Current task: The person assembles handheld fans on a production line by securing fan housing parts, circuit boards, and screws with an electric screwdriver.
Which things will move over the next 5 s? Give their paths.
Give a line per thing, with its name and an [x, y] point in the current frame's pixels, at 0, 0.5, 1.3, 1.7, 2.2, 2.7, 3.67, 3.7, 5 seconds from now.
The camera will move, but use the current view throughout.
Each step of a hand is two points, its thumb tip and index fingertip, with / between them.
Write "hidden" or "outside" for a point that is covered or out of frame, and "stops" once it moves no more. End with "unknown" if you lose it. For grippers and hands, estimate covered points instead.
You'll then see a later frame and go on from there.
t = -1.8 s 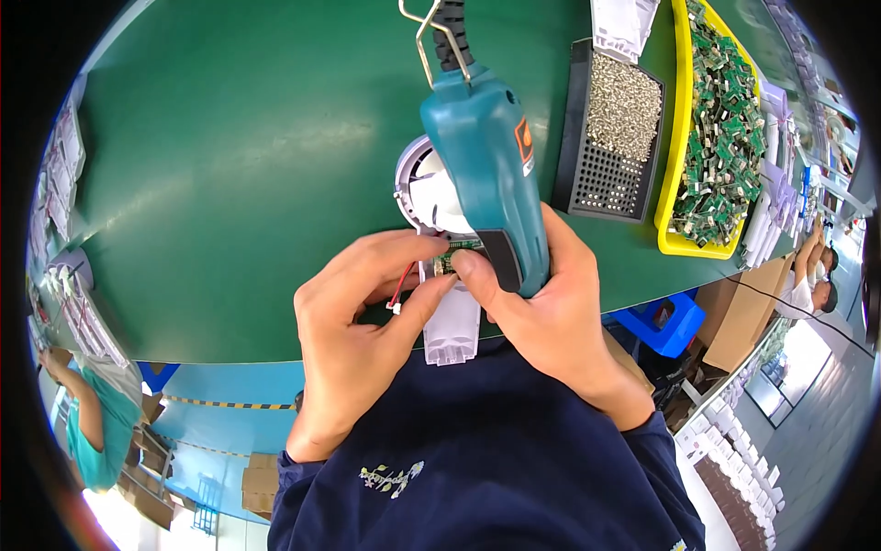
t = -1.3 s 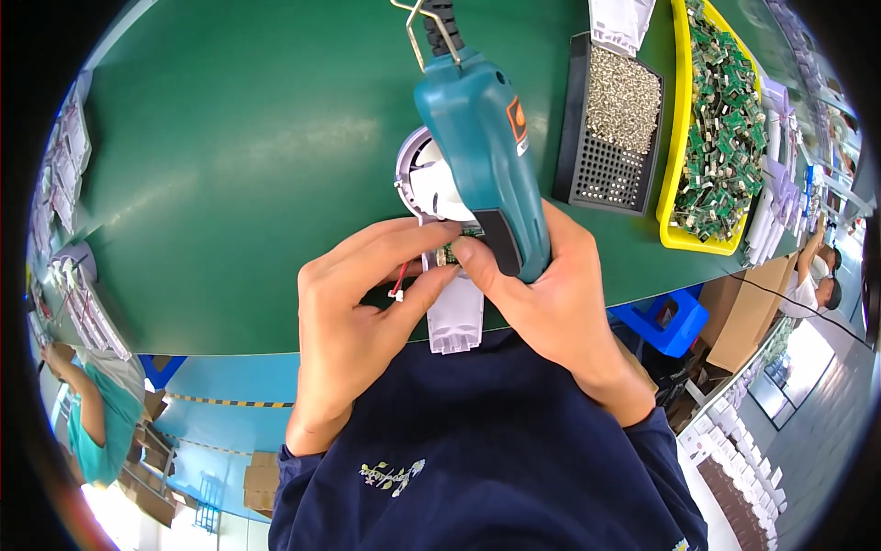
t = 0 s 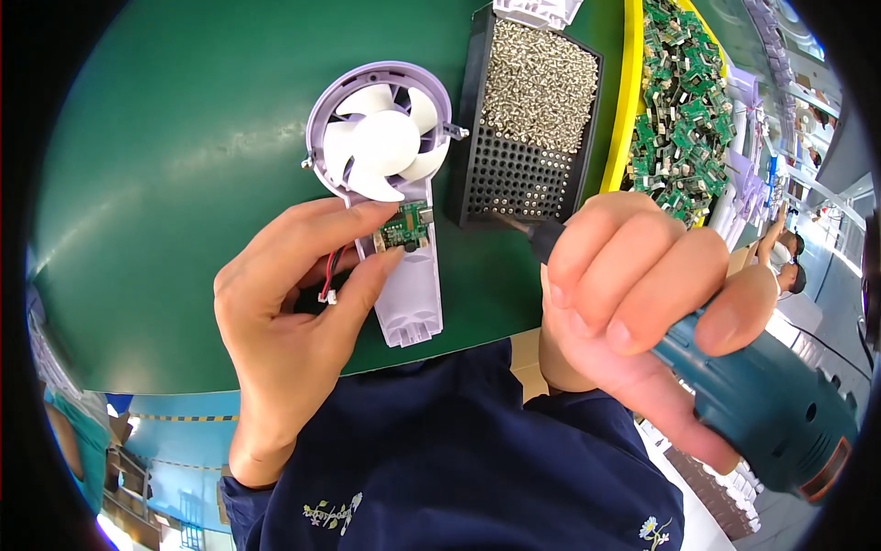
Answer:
teal electric screwdriver: [709, 365] [689, 436] [690, 473] [736, 363] [711, 102] [622, 68] [657, 123] [653, 123] [539, 249]
lilac fan housing with white blades: [396, 204] [401, 205] [408, 201] [359, 3] outside outside outside stops
small green circuit board: [403, 229] [407, 224] [416, 213] outside outside outside outside stops
small green circuit board: hidden hidden hidden hidden hidden hidden [575, 209] [571, 210] [459, 341]
left hand: [384, 255]/[378, 209] [389, 251]/[385, 204] [395, 241]/[392, 193] [356, 12]/outside outside outside [539, 207]/[566, 169] [533, 210]/[559, 173] [432, 363]/[439, 342]
right hand: [694, 490]/[731, 345] outside/[726, 463] outside/[712, 482] [730, 420]/[728, 343] [695, 150]/[711, 127] [633, 122]/[657, 101] [589, 230]/[609, 173] [583, 229]/[602, 174] [447, 363]/[435, 290]

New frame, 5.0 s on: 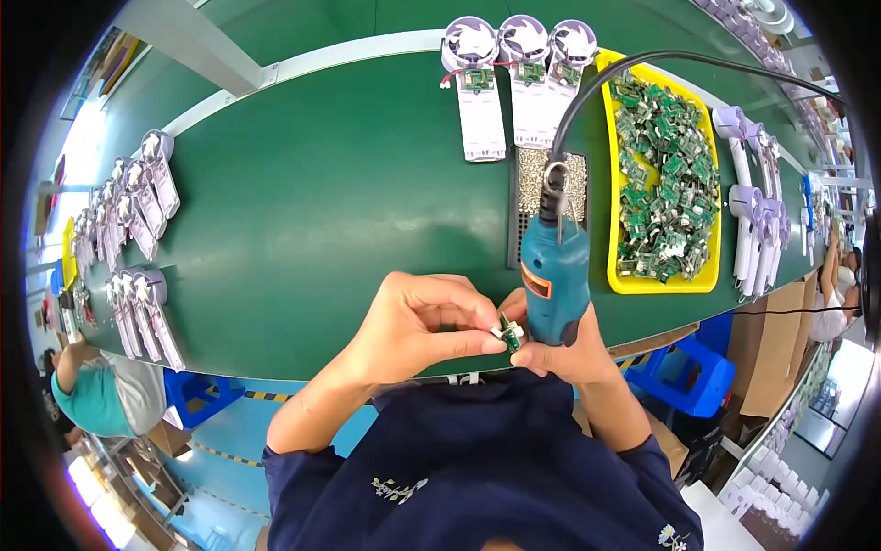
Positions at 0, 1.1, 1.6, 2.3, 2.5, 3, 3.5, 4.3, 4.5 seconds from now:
teal electric screwdriver: [555, 280] [547, 258] [541, 251] [537, 245] [537, 244] [524, 245] [529, 254] [494, 304] [493, 303]
lilac fan housing with white blades: [158, 317] [154, 311] [155, 303] [183, 307] [241, 296] [384, 287] [409, 297] [479, 321] [476, 322]
lilac fan housing with white blades: [140, 315] [140, 315] [141, 308] [169, 310] [220, 305] [327, 288] stops
lilac fan housing with white blades: [128, 314] [128, 314] [126, 313] [148, 316] [182, 314] [273, 290] stops
small green circuit board: [509, 335] [513, 298] [510, 296] [509, 293] [506, 295] [485, 295] [484, 312] hidden hidden
left hand: [492, 343]/[496, 329] [177, 302]/[134, 321] [170, 308]/[131, 310] [203, 316]/[158, 318] [270, 308]/[202, 315] [367, 340]/[336, 287] [409, 314]/[419, 295] [458, 317]/[453, 303] [457, 319]/[452, 303]
right hand: [503, 353]/[497, 309] [513, 319]/[514, 283] [510, 311]/[510, 280] [508, 308]/[504, 282] [506, 315]/[497, 286] [491, 317]/[477, 283] [491, 337]/[482, 293] [500, 350]/[509, 304] [498, 350]/[505, 303]

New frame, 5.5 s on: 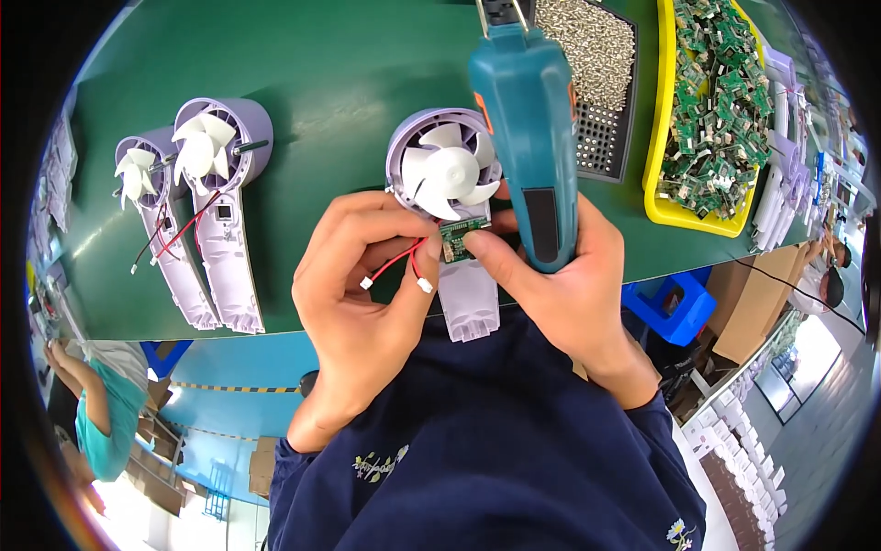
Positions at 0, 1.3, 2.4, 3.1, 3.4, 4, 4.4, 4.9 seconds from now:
teal electric screwdriver: [530, 152] [769, 293] [766, 310] [710, 392] [679, 424] [846, 226] [739, 65] [706, 60]
lilac fan housing with white blades: [458, 227] [463, 180] [472, 169] [470, 169] [460, 171] [381, 28] outside outside
small green circuit board: [464, 240] [471, 192] [478, 180] [478, 179] [468, 179] [380, 14] outside outside
left hand: [431, 246]/[423, 223] [447, 228]/[434, 186] [457, 212]/[446, 169] [465, 206]/[462, 163] [459, 202]/[456, 162] [371, 28]/outside outside outside
right hand: [476, 240]/[496, 195] [783, 415]/[804, 264] [741, 451]/[792, 264] [665, 529]/[749, 361] [628, 529]/[680, 404] [858, 267]/[820, 184] [736, 115]/[750, 97] [713, 111]/[731, 90]

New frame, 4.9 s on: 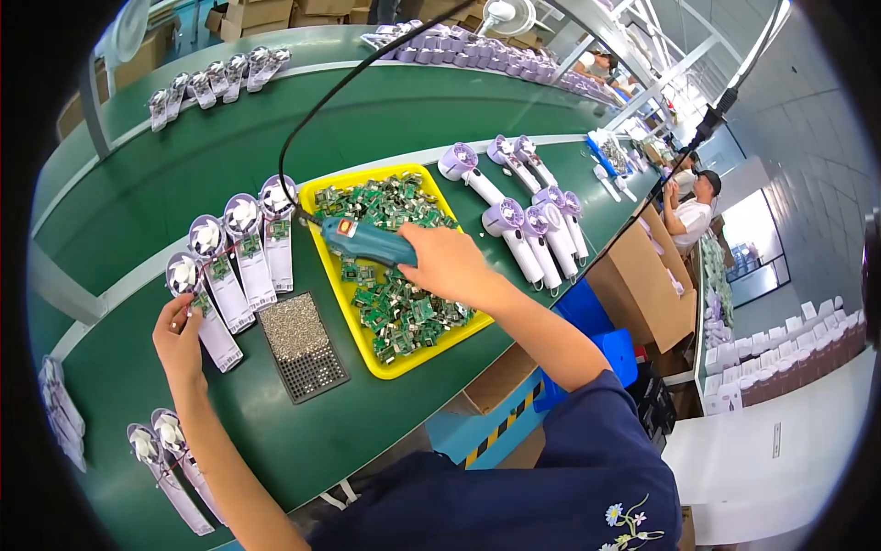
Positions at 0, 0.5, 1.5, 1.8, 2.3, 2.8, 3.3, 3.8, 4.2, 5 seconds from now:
teal electric screwdriver: [374, 245] [330, 354] [317, 391] [348, 363] [366, 366] [354, 379] [372, 388] [344, 385] [322, 398] [312, 405]
lilac fan housing with white blades: [190, 461] [190, 461] [190, 461] [190, 461] [190, 461] [190, 461] [208, 456] [276, 452] stops
small green circuit board: hidden [308, 417] [301, 449] [318, 432] [312, 441] [328, 445] [337, 454] [322, 443] [308, 455] [294, 457]
left hand: [196, 310]/[190, 295] [308, 438]/[284, 392] [314, 469]/[295, 430] [324, 448]/[309, 410] [321, 458]/[305, 423] [300, 469]/[256, 441] [244, 479]/[212, 454] [301, 487]/[255, 451] [282, 466]/[268, 453] [279, 460]/[262, 455]
right hand: [402, 270]/[405, 242] [323, 421]/[324, 387] [312, 459]/[317, 429] [325, 435]/[332, 406] [335, 439]/[342, 406] [332, 448]/[329, 422] [337, 456]/[337, 434] [325, 438]/[326, 429] [311, 451]/[317, 445] [306, 459]/[306, 432]

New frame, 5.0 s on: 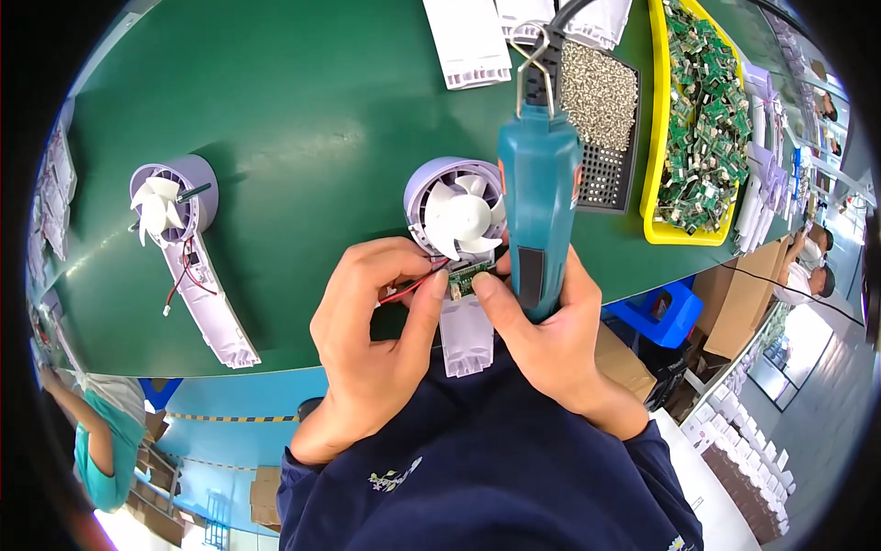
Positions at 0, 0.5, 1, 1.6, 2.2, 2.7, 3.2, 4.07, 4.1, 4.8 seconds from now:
teal electric screwdriver: [538, 214] [508, 201] [502, 199] [515, 191] [520, 192] [511, 191] [552, 180] [541, 181] [539, 181] [528, 177]
lilac fan housing with white blades: [463, 267] [464, 268] [463, 268] [468, 260] [474, 257] [469, 256] [474, 250] [470, 251] [470, 252] [463, 251]
small green circuit board: [469, 278] [466, 279] [465, 280] [468, 272] [471, 267] [468, 265] [473, 264] [469, 264] stops
left hand: [438, 275]/[420, 262] [435, 269]/[420, 259] [435, 271]/[420, 261] [441, 272]/[429, 258] [440, 265]/[427, 252] [439, 263]/[427, 247] [453, 276]/[455, 246] [458, 286]/[452, 246] [458, 286]/[452, 246] [431, 270]/[428, 243]
right hand: [481, 286]/[499, 244] [485, 275]/[500, 251] [489, 291]/[490, 262] [487, 275]/[499, 255] [481, 263]/[501, 235] [480, 273]/[489, 258] [494, 254]/[498, 246] [482, 266]/[493, 237] [481, 266]/[492, 237] [469, 261]/[492, 231]

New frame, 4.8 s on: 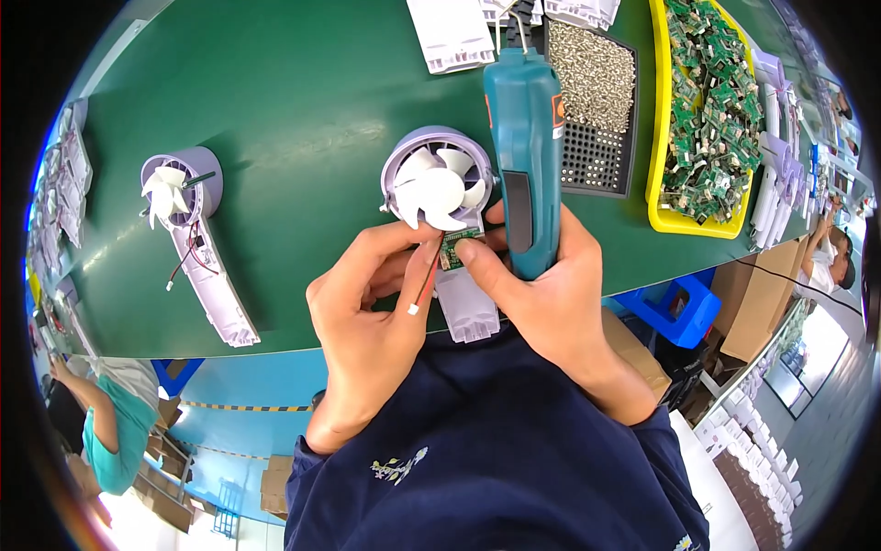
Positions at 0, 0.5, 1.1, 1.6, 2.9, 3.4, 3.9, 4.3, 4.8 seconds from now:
teal electric screwdriver: [524, 163] [526, 167] [517, 160] [667, 197] [508, 152] [493, 157] [780, 300] [760, 286] [752, 287]
lilac fan housing with white blades: [453, 236] [454, 236] [451, 235] [456, 233] [456, 233] [457, 230] [463, 214] [471, 200] [474, 196]
small green circuit board: [460, 248] [459, 251] [454, 250] [459, 247] [462, 243] [462, 240] [467, 225] [477, 212] [480, 209]
left hand: [426, 256]/[422, 229] [428, 257]/[417, 237] [437, 268]/[436, 234] [451, 268]/[443, 231] [432, 247]/[430, 223] [434, 249]/[429, 225] [458, 248]/[451, 212] [464, 234]/[455, 200] [465, 231]/[459, 197]
right hand: [465, 248]/[490, 218] [465, 251]/[492, 219] [465, 243]/[493, 210] [625, 282]/[592, 205] [468, 238]/[494, 202] [467, 241]/[489, 216] [807, 378]/[787, 257] [765, 408]/[782, 238] [764, 399]/[757, 233]

